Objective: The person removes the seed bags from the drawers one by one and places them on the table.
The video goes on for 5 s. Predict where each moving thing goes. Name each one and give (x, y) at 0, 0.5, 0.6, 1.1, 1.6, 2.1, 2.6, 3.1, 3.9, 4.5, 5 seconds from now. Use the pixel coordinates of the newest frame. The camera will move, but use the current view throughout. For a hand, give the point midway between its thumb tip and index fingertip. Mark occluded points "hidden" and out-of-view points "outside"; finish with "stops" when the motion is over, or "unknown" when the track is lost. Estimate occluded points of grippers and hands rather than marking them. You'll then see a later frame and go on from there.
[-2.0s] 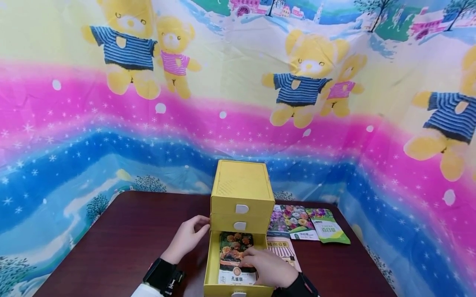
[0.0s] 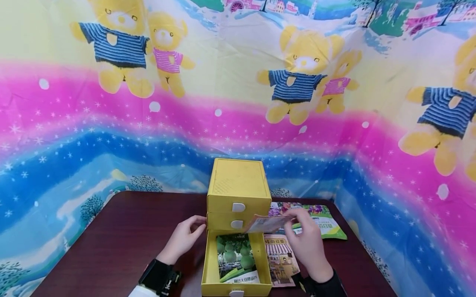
orange marigold seed packet: (269, 223) (298, 218) (302, 219) (309, 228) (308, 231) (307, 243) (309, 251) (307, 259) (308, 260) (304, 255) (304, 255)
right hand: (287, 217) (317, 211) (319, 212) (322, 217) (326, 229) (328, 252) (329, 266) (327, 281) (323, 286) (298, 255) (252, 265)

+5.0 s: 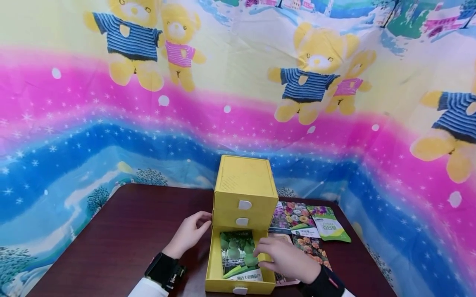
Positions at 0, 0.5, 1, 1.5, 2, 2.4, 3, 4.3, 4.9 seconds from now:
green gourd seed packet: (239, 257) (239, 256) (239, 256) (238, 253) (239, 247) (242, 245) (255, 241) (335, 237) (348, 248)
right hand: (256, 264) (248, 274) (246, 274) (248, 270) (251, 261) (254, 254) (270, 238) (355, 243) (373, 254)

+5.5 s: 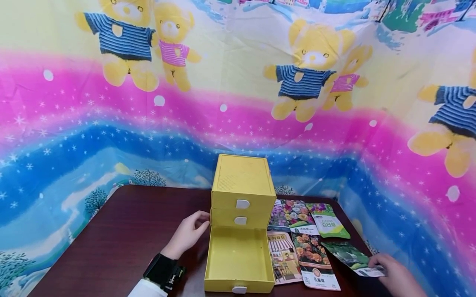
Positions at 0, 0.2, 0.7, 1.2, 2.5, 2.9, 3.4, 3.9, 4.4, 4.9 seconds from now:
yellow drawer with white handle: (239, 262) (239, 262) (239, 262) (239, 262) (239, 262) (239, 262) (240, 263) (240, 260) (239, 255) (239, 250)
left hand: (210, 220) (210, 220) (210, 220) (210, 221) (214, 242) (212, 256) (211, 259) (208, 255) (208, 250) (209, 244)
right hand: (376, 273) (373, 279) (366, 287) (362, 286) (262, 248) (259, 261) (260, 265) (260, 262) (263, 258) (264, 250)

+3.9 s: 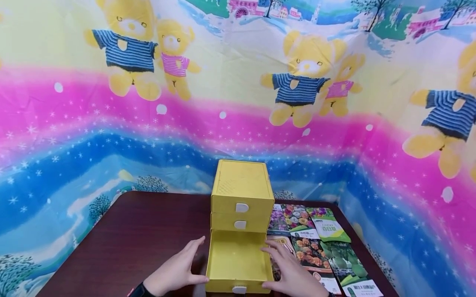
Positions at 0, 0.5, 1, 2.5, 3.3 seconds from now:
yellow drawer with white handle: (239, 263) (239, 258) (239, 253) (239, 241) hidden
left hand: (208, 258) (208, 252) (209, 247) (208, 228) unknown
right hand: (260, 264) (263, 260) (263, 253) (262, 229) unknown

